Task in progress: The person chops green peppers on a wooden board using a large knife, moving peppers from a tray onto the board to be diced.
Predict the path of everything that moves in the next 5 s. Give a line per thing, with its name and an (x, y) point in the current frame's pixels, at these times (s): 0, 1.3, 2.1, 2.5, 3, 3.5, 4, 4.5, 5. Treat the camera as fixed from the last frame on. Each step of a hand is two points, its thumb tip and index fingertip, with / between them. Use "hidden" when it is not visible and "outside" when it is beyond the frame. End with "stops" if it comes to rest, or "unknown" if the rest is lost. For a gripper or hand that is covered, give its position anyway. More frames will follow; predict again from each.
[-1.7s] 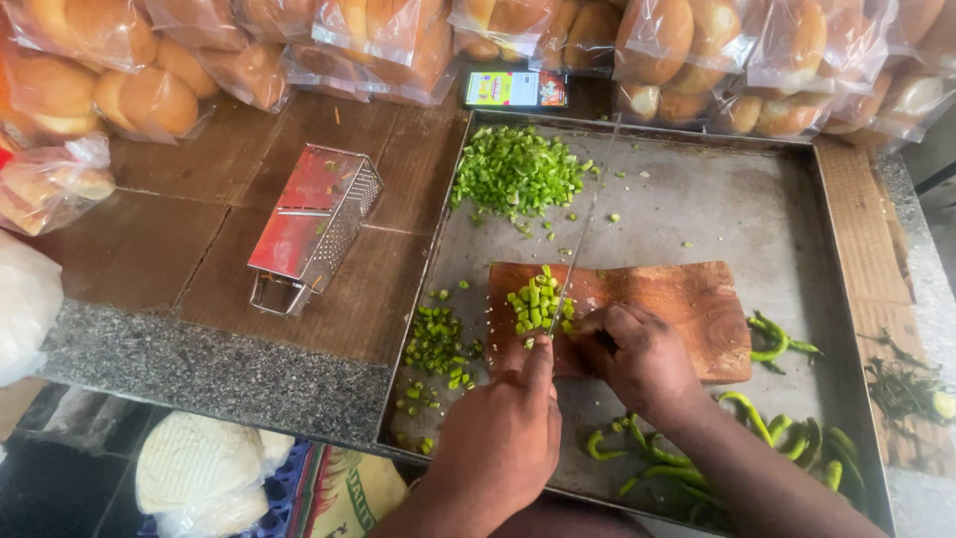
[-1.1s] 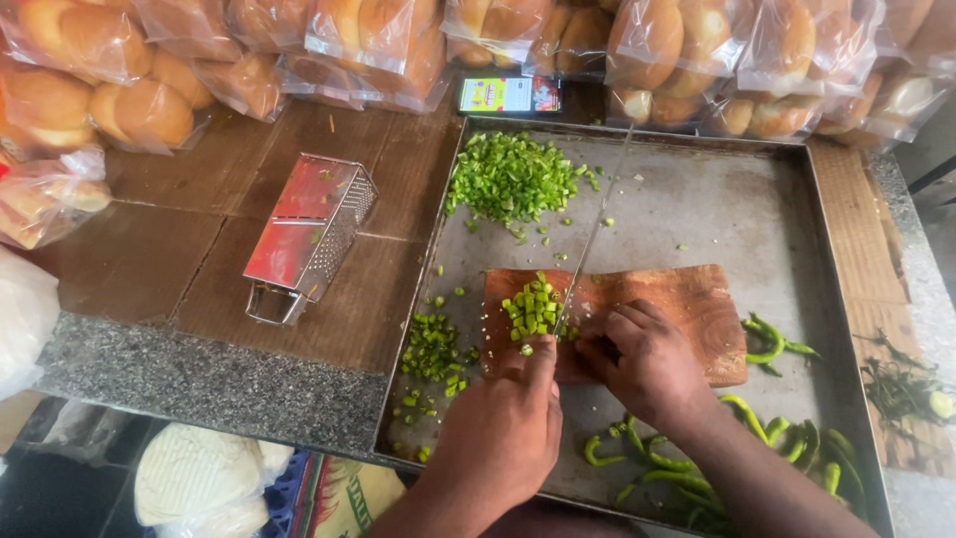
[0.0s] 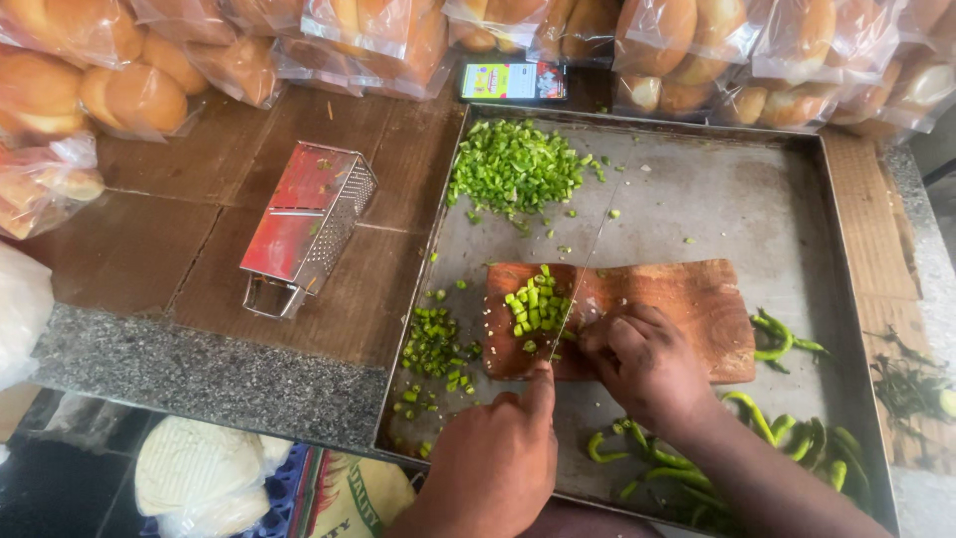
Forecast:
long knife with wooden handle: (565, 321) (573, 310) (571, 306) (576, 291) (576, 303) (583, 295) (386, 282) (367, 286) (555, 357)
small heap of chopped green chili pieces: (536, 305) (536, 305) (536, 305) (536, 305) (536, 305) (536, 305) (516, 334) (493, 350) (500, 344)
left hand: (546, 432)/(538, 364) (562, 408)/(554, 346) (562, 405)/(552, 343) (563, 390)/(553, 331) (565, 399)/(554, 345) (569, 386)/(561, 337) (417, 408)/(392, 365) (407, 409)/(384, 370) (547, 462)/(538, 394)
right hand: (593, 352)/(599, 346) (587, 356)/(602, 348) (588, 347)/(598, 339) (580, 351)/(599, 341) (587, 353)/(599, 341) (584, 360)/(605, 348) (519, 300)/(531, 262) (544, 251)/(515, 255) (657, 348)/(661, 304)

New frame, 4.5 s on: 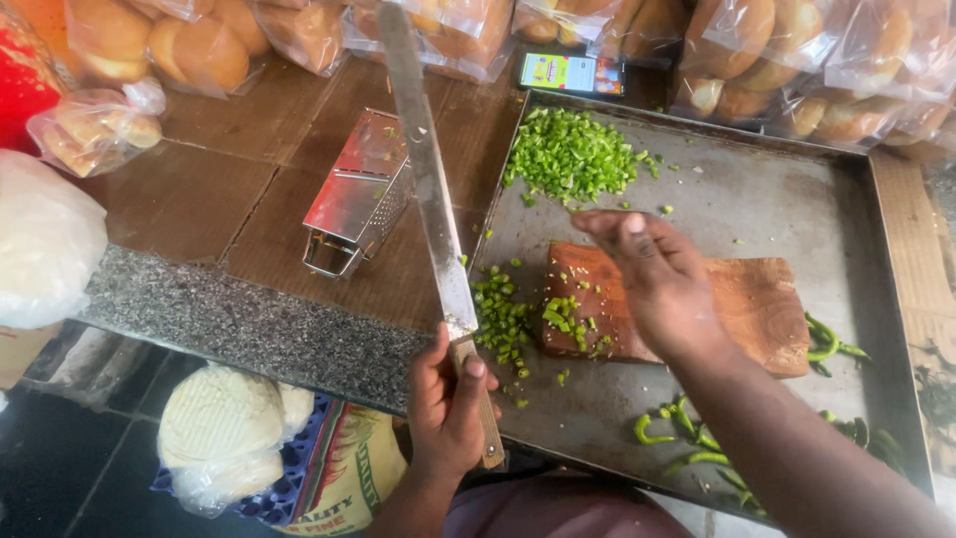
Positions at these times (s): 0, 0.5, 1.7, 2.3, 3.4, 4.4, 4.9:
long knife with wooden handle: (444, 247) (625, 331) (600, 260) (650, 281) (648, 279) (642, 278) (637, 275)
small heap of chopped green chili pieces: (568, 318) (568, 316) (523, 335) stops
left hand: (475, 370)/(453, 331) (612, 431)/(606, 366) (580, 422)/(560, 365) (613, 428)/(602, 375) (612, 421)/(596, 373) (605, 423)/(586, 371) (604, 418)/(587, 368)
right hand: (633, 223)/(596, 228) (720, 333)/(725, 292) (809, 465)/(807, 441) (856, 463)/(884, 494) (859, 429)/(883, 413) (890, 466)/(894, 441) (934, 450)/outside

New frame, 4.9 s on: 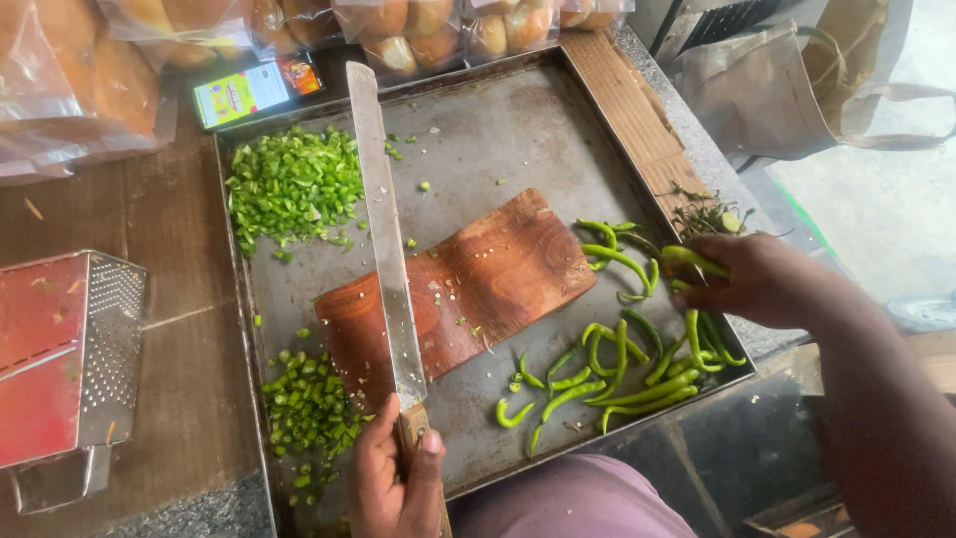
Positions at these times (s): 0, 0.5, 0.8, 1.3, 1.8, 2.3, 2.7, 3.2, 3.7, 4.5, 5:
long knife with wooden handle: (393, 284) (400, 291) (395, 283) (399, 291) (345, 285) (261, 342) (285, 324) (293, 319) (298, 325) (292, 327) (300, 328)
bunch of long green chili peppers: hidden hidden hidden (624, 332) (588, 306) (386, 333) (384, 337) (383, 336) (394, 334) (389, 338) (383, 342)
left hand: (431, 445)/(395, 403) (433, 440)/(398, 401) (430, 443)/(393, 404) (434, 452)/(397, 412) (412, 462)/(363, 420) (369, 492)/(312, 455) (377, 487)/(324, 454) (380, 480)/(332, 444) (376, 479)/(334, 441) (371, 477)/(324, 444) (376, 475)/(331, 440)
right hand: (675, 298)/(678, 252) (591, 264)/(595, 248) (610, 278)/(608, 254) (610, 355)/(639, 330) (585, 338)/(585, 308) (391, 351)/(369, 308) (398, 352)/(372, 313) (392, 357)/(385, 329) (398, 367)/(390, 303) (409, 348)/(397, 324) (390, 360)/(369, 325)

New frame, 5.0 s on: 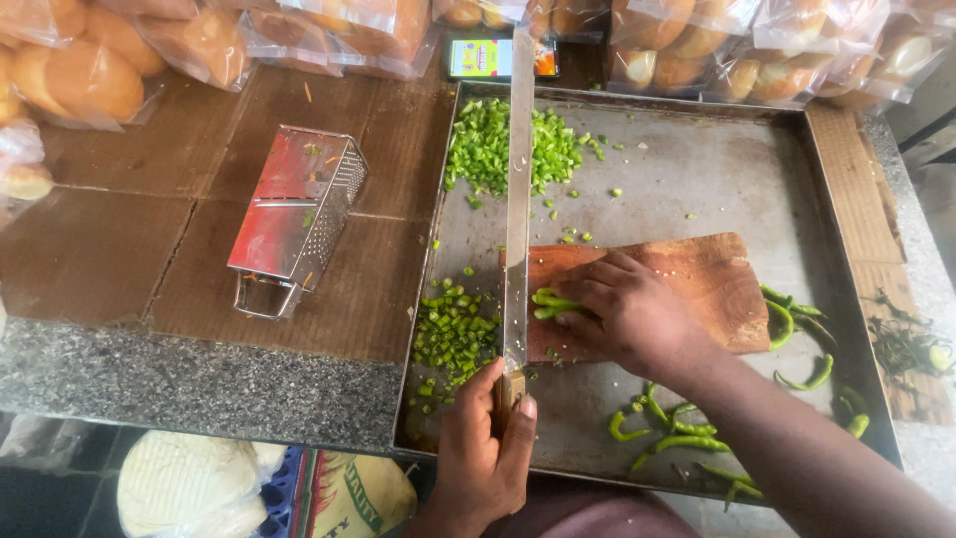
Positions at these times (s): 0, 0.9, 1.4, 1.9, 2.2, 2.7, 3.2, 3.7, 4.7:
long knife with wooden handle: (517, 262) (544, 319) (550, 286) (556, 272) (558, 297) (560, 270) (562, 296) (567, 314) (572, 266)
left hand: (530, 409)/(505, 363) (536, 445)/(523, 364) (552, 401)/(530, 342) (559, 366)/(537, 314) (557, 414)/(537, 342) (561, 382)/(541, 320) (565, 405)/(553, 334) (567, 429)/(549, 356) (576, 357)/(555, 303)
right hand: (565, 323)/(558, 286) (582, 317)/(574, 305) (588, 322)/(577, 306) (590, 321)/(573, 302) (586, 320)/(576, 306) (590, 328)/(579, 304) (588, 321)/(579, 305) (590, 323)/(590, 311) (597, 326)/(586, 304)

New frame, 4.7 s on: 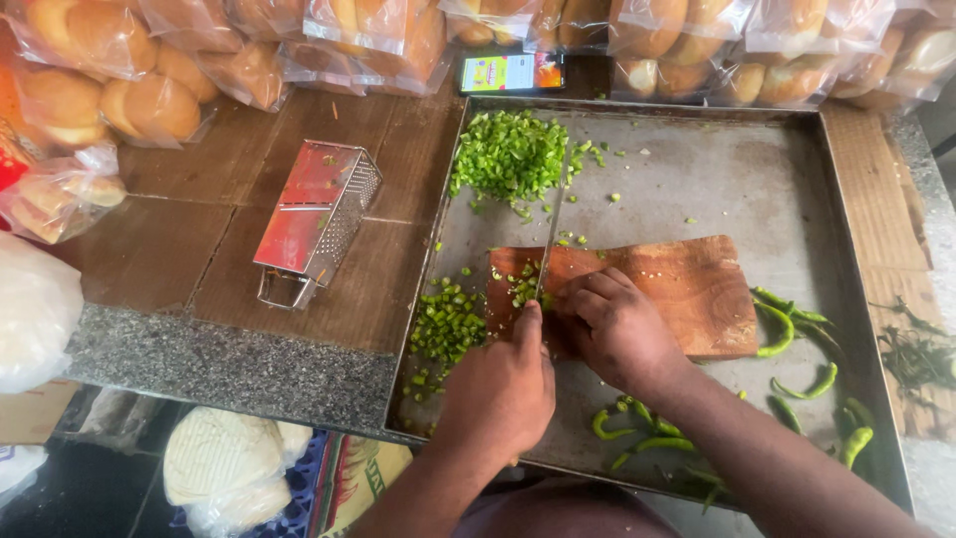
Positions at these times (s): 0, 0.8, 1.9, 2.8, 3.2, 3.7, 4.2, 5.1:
long knife with wooden handle: (544, 269) (550, 276) (548, 314) (554, 277) (547, 312) (551, 279) (551, 291) (557, 283)
left hand: (544, 355)/(529, 304) (546, 374)/(532, 312) (542, 429)/(530, 354) (550, 367)/(538, 315) (542, 420)/(528, 354) (548, 385)/(533, 326) (551, 387)/(541, 326) (556, 379)/(543, 325)

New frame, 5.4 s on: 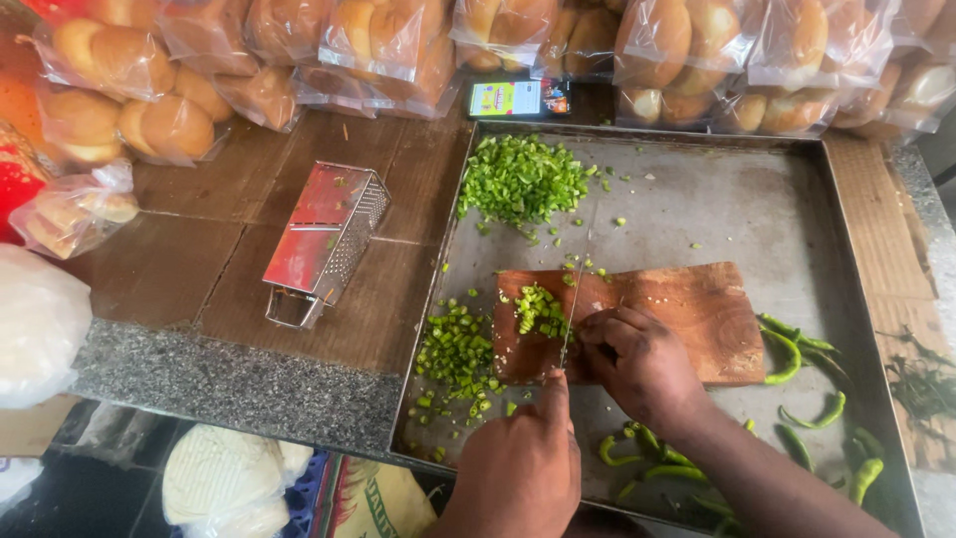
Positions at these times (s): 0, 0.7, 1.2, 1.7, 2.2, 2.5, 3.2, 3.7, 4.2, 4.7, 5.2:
long knife with wooden handle: (568, 332) (560, 314) (565, 323) (556, 348) (565, 316) (559, 354) (564, 327) (570, 299) (574, 326) (575, 329) (560, 326)
left hand: (568, 438)/(550, 367) (558, 421)/(541, 364) (560, 422)/(554, 359) (549, 456)/(537, 391) (561, 421)/(548, 361) (548, 466)/(535, 403) (557, 436)/(545, 378) (565, 388)/(557, 341) (569, 432)/(558, 371) (564, 435)/(553, 377) (552, 431)/(538, 373)
right hand: (588, 350)/(588, 335) (577, 354)/(583, 338) (585, 350)/(581, 335) (582, 351)/(583, 340) (584, 350)/(596, 333) (589, 353)/(595, 341) (585, 353)/(583, 337) (585, 355)/(579, 335) (591, 353)/(602, 348) (591, 353)/(596, 343) (582, 350)/(588, 341)

